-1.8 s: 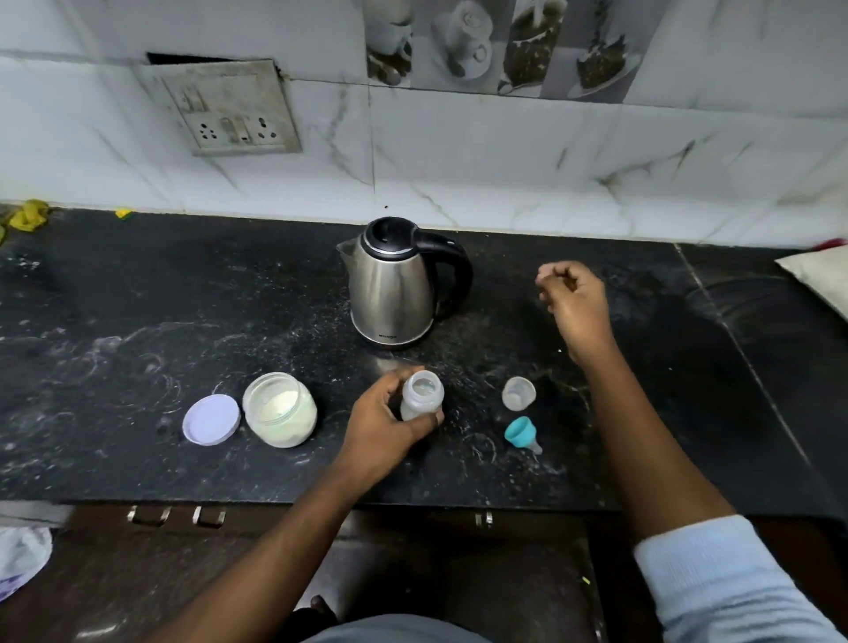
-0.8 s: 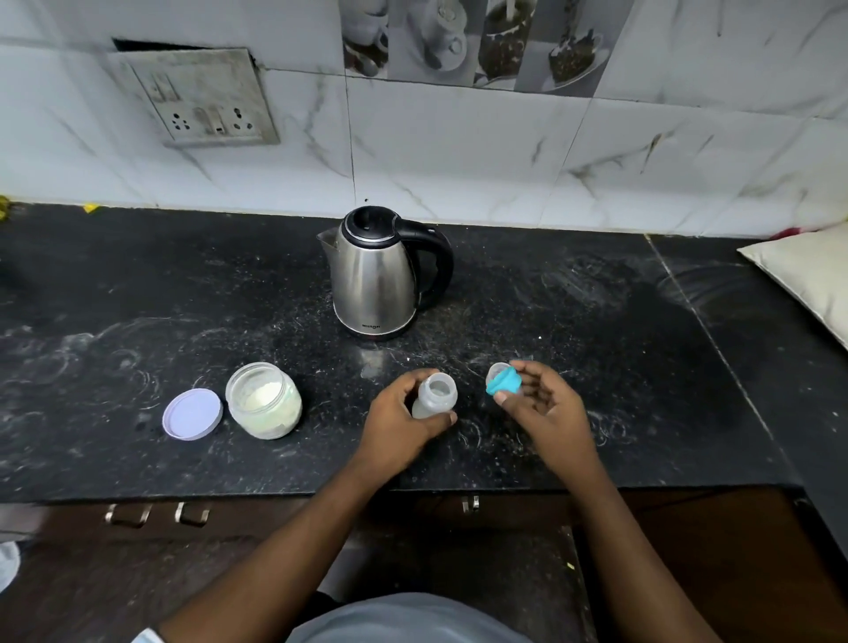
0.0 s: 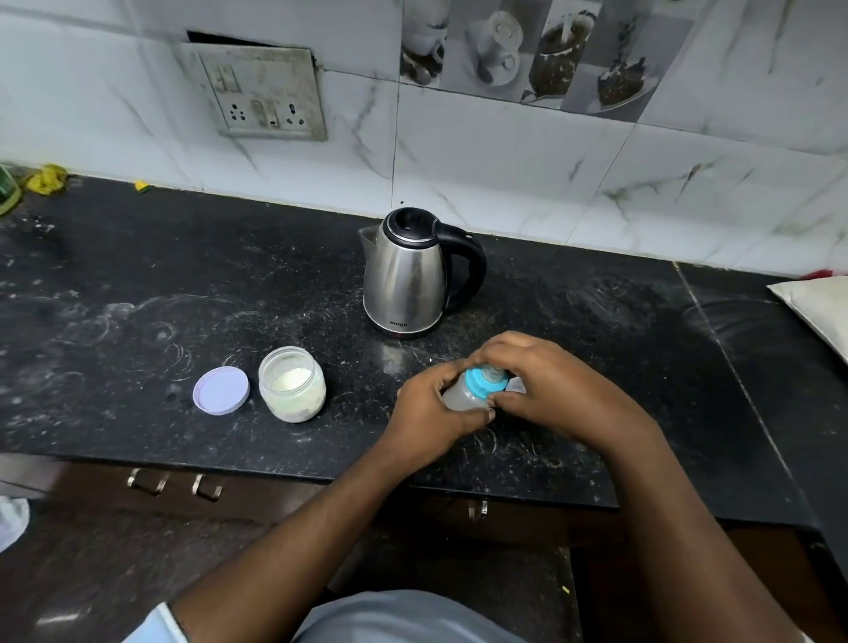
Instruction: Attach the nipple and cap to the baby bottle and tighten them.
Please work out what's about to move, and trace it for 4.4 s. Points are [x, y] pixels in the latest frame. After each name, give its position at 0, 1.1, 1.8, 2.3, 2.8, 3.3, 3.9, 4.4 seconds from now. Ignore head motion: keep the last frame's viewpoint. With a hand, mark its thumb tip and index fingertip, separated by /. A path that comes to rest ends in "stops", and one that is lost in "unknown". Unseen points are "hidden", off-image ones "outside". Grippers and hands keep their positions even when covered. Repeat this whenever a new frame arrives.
nipple with turquoise screw ring: [486, 379] [491, 367] [486, 360] [485, 367] [485, 365] [491, 368] [487, 358] [496, 362]
left hand: [492, 411]/[480, 369] [495, 402]/[484, 355] [490, 396]/[480, 352] [491, 399]/[482, 352] [488, 402]/[483, 355] [487, 410]/[488, 371] [489, 394]/[481, 350] [492, 410]/[496, 364]
right hand: [492, 397]/[463, 362] [498, 391]/[474, 342] [484, 385]/[476, 340] [488, 393]/[473, 343] [485, 390]/[473, 333] [485, 394]/[474, 343] [469, 381]/[495, 338] [488, 390]/[503, 326]

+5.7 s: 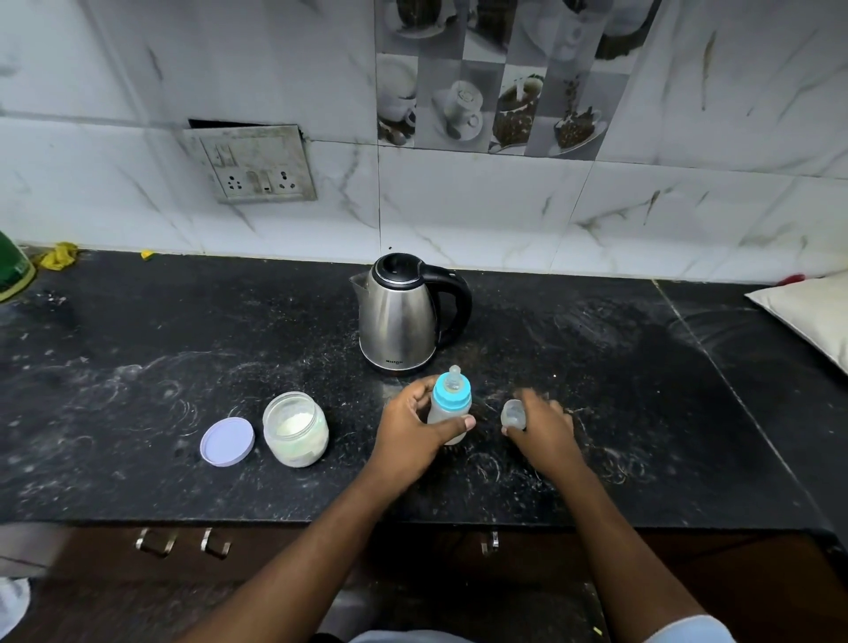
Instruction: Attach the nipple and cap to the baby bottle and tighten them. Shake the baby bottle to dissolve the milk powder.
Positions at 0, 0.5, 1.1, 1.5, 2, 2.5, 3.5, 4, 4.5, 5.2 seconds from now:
translucent baby bottle: [448, 419] [454, 414] [459, 414] [459, 413] [455, 416] [455, 422] [456, 412] [448, 430] [459, 432] [471, 387]
nipple with turquoise screw ring: [453, 388] [459, 379] [474, 390] [472, 392] [467, 390] [464, 396] [463, 388] [456, 389] [481, 393] [508, 350]
clear dome bottle cap: [514, 415] [508, 353] [488, 372] [481, 381] [478, 374] [466, 370] [470, 363] [460, 367] [491, 375] [522, 338]
left hand: [470, 424]/[451, 382] [475, 416]/[457, 369] [486, 422]/[471, 374] [487, 423]/[470, 382] [488, 424]/[459, 361] [486, 425]/[450, 355] [486, 419]/[450, 342] [476, 427]/[438, 345] [419, 441]/[412, 415] [406, 482]/[383, 437]
right hand: [502, 428]/[517, 396] [503, 377]/[497, 332] [498, 385]/[457, 353] [492, 395]/[448, 371] [475, 392]/[454, 364] [434, 369]/[486, 378] [438, 369]/[486, 362] [453, 454]/[466, 336] [458, 441]/[496, 352] [474, 386]/[527, 323]

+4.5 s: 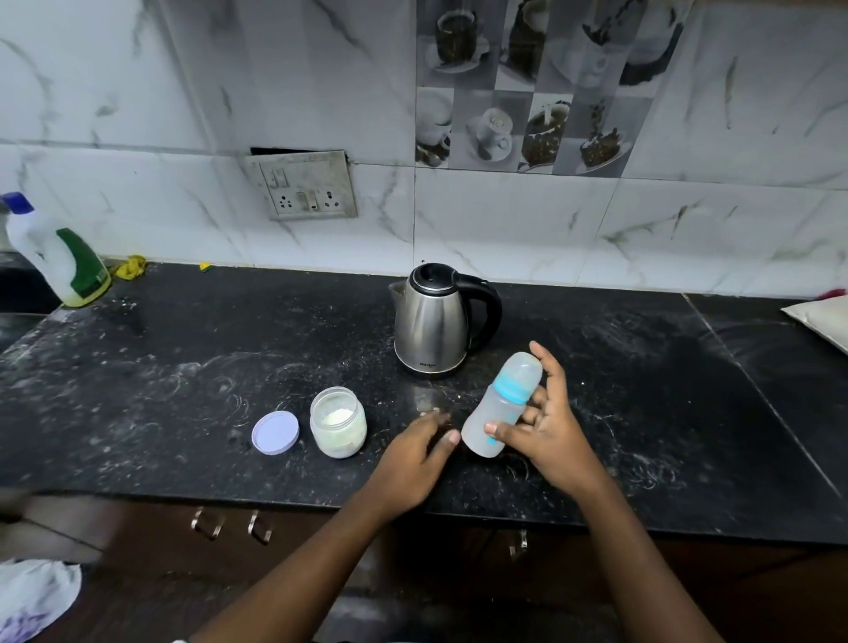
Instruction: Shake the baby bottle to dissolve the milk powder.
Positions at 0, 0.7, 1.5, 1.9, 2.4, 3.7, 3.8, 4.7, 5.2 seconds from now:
translucent baby bottle: [492, 423] [503, 380] [480, 403] [519, 374] [520, 390] [511, 391] [488, 422] [491, 414] [497, 404]
nipple with turquoise screw ring: [513, 387] [538, 347] [504, 361] [558, 347] [554, 354] [549, 364] [510, 380] [520, 375] [529, 366]
clear dome bottle cap: [522, 370] [551, 335] [512, 345] [573, 337] [566, 341] [565, 355] [519, 364] [531, 361] [541, 353]
left hand: [453, 434]/[446, 412] [439, 475]/[416, 434] stops
right hand: [491, 431]/[527, 349] [506, 379]/[556, 323] [485, 395]/[517, 330] [521, 370]/[567, 327] [524, 382]/[570, 331] [516, 385]/[564, 341] [494, 410]/[527, 346] [500, 395]/[541, 348] [511, 384]/[552, 342]

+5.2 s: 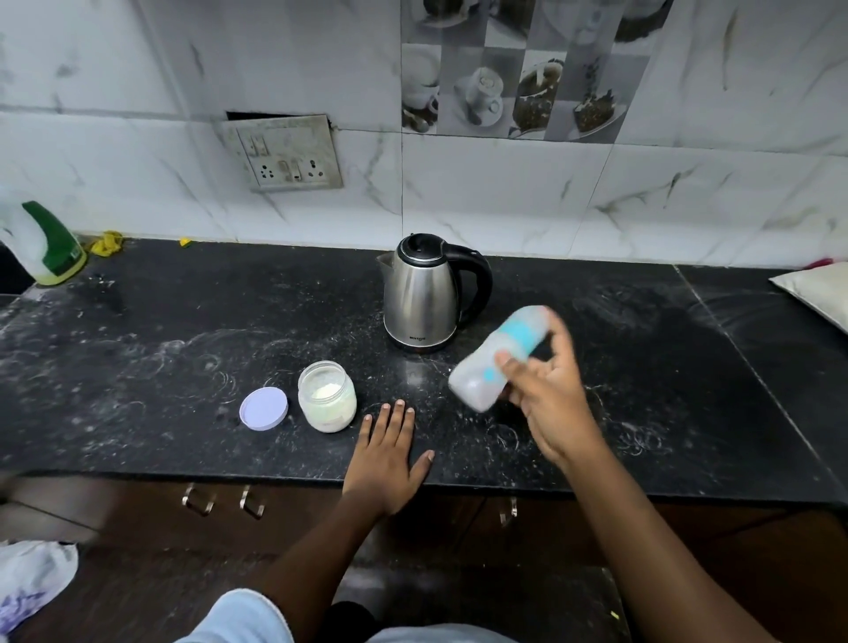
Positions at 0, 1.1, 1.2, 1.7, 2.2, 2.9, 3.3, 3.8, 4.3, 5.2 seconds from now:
translucent baby bottle: [486, 373] [516, 345] [489, 388] [496, 378] [541, 337] [490, 395] [534, 349] [517, 369] [495, 401] [513, 374]
nipple with turquoise screw ring: [519, 334] [561, 324] [510, 343] [524, 335] [591, 321] [514, 354] [581, 331] [555, 339] [520, 360] [546, 341]
clear dome bottle cap: [531, 321] [578, 317] [520, 325] [535, 319] [610, 314] [525, 336] [601, 324] [571, 327] [531, 342] [560, 329]
right hand: [500, 353]/[542, 309] [525, 340]/[574, 303] [496, 369]/[529, 308] [507, 355]/[546, 302] [550, 333]/[603, 303] [498, 375]/[535, 319] [545, 342]/[595, 314] [528, 358]/[573, 319] [502, 383]/[536, 326] [522, 359]/[560, 319]

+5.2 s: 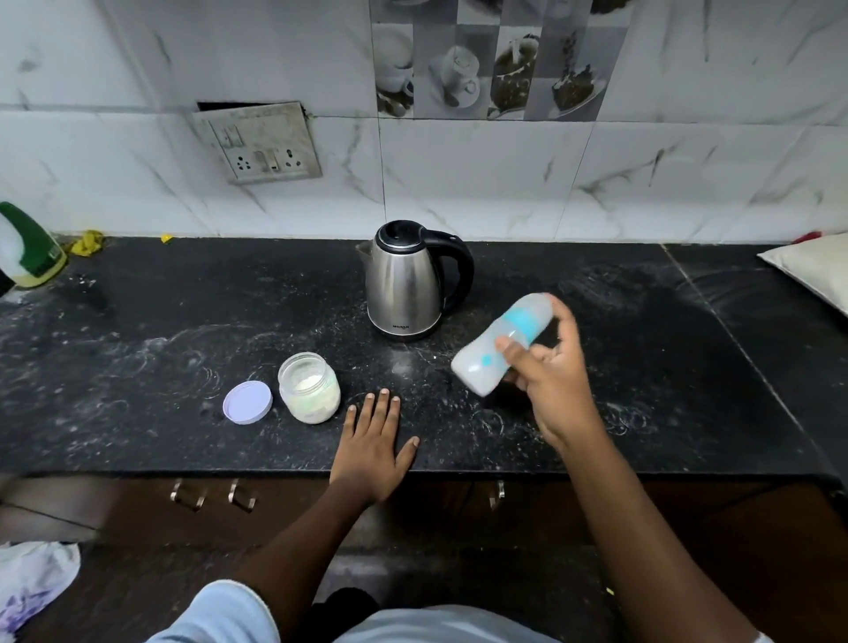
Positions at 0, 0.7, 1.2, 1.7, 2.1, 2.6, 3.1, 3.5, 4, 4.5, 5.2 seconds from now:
translucent baby bottle: [489, 358] [477, 363] [484, 348] [491, 334] [465, 378] [489, 335] [481, 349] [469, 363] [490, 338] [489, 338] [463, 383]
nipple with turquoise screw ring: [521, 323] [509, 330] [525, 324] [533, 310] [485, 337] [535, 314] [518, 316] [500, 326] [533, 315] [532, 316] [486, 341]
clear dome bottle cap: [534, 310] [524, 316] [542, 315] [551, 301] [494, 319] [553, 308] [533, 304] [513, 312] [550, 305] [549, 308] [497, 325]
right hand: [496, 342]/[535, 300] [484, 350]/[526, 304] [490, 339]/[535, 302] [497, 327]/[544, 290] [474, 353]/[507, 303] [497, 327]/[547, 295] [491, 334]/[533, 297] [481, 341]/[517, 299] [498, 329]/[543, 293] [499, 331]/[545, 298] [472, 354]/[510, 308]

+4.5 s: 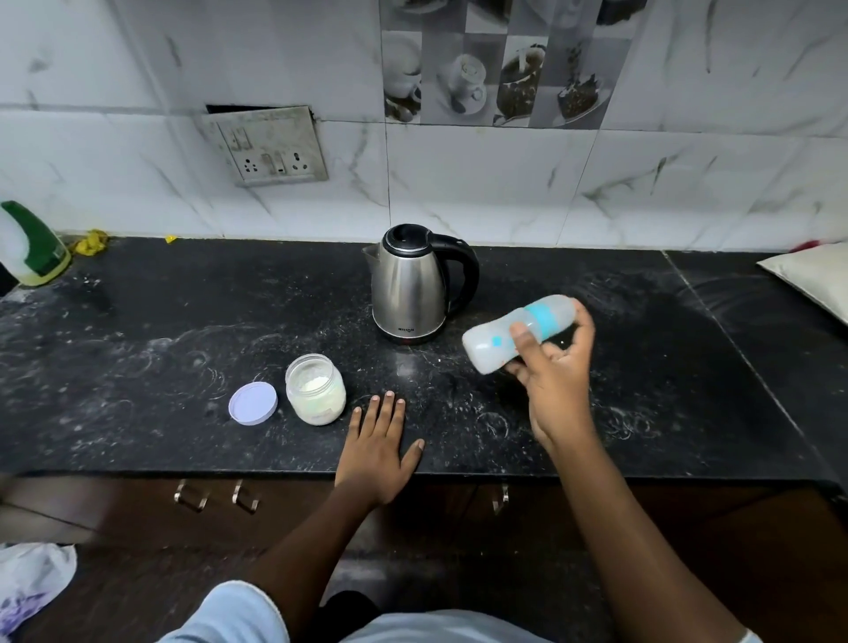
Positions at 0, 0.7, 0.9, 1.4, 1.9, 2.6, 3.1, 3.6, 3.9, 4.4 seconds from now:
translucent baby bottle: [498, 341] [471, 386] [497, 346] [511, 342] [495, 370] [482, 375] [499, 351] [463, 387] [467, 387] [467, 397]
nipple with turquoise screw ring: [541, 320] [495, 344] [541, 325] [556, 326] [530, 335] [513, 341] [537, 332] [476, 365] [474, 371] [472, 379]
clear dome bottle cap: [558, 312] [506, 328] [560, 318] [575, 320] [543, 323] [528, 328] [554, 326] [485, 350] [477, 358] [474, 367]
right hand: [508, 334]/[553, 302] [482, 357]/[519, 312] [508, 335]/[554, 306] [521, 336]/[568, 311] [510, 348]/[543, 315] [493, 357]/[525, 318] [510, 340]/[542, 317] [458, 384]/[497, 325] [458, 391]/[491, 336] [455, 401]/[495, 344]

